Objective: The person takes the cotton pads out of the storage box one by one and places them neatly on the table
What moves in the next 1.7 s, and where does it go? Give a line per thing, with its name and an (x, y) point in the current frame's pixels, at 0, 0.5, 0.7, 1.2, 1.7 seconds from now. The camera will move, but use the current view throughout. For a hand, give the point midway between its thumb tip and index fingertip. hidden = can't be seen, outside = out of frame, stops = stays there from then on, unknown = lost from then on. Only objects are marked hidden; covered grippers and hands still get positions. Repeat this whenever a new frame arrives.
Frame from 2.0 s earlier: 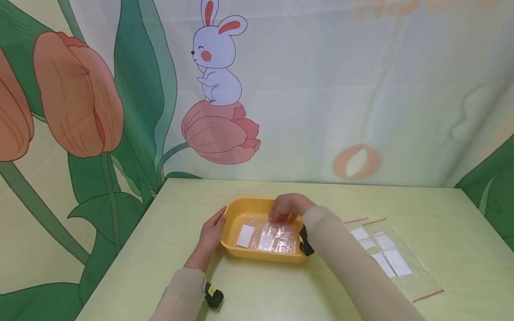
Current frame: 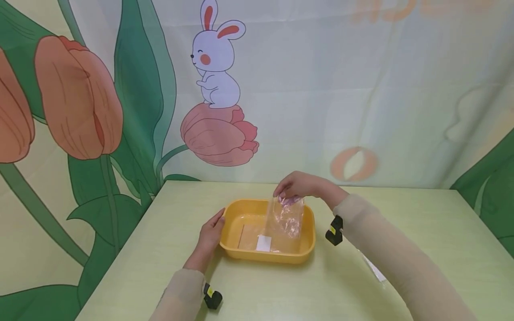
right hand: (271, 193) (285, 187) (292, 186) (312, 182) (337, 186)

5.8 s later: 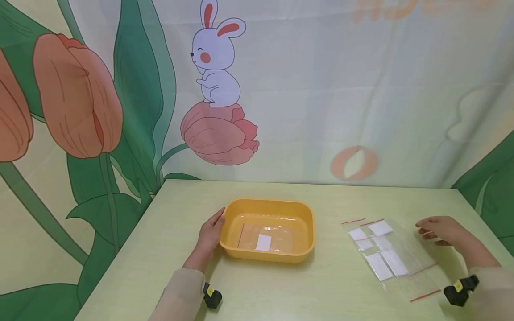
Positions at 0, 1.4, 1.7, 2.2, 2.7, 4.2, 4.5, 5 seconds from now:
right hand: (394, 215) (324, 177) (309, 176) (283, 178) (266, 188) (258, 214) stops

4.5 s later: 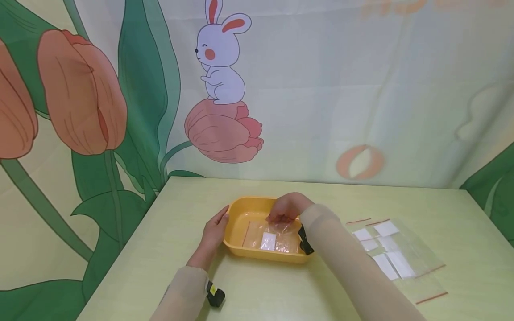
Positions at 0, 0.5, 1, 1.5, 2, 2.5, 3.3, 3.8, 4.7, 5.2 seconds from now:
right hand: (263, 216) (263, 217) (262, 213) (260, 207) (264, 200) (269, 195) (292, 194) (313, 193) (360, 205) (380, 214)

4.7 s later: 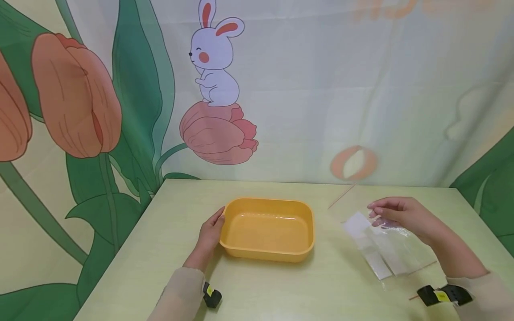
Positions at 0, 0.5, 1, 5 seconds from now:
right hand: (353, 204) (372, 213) (387, 222) unknown

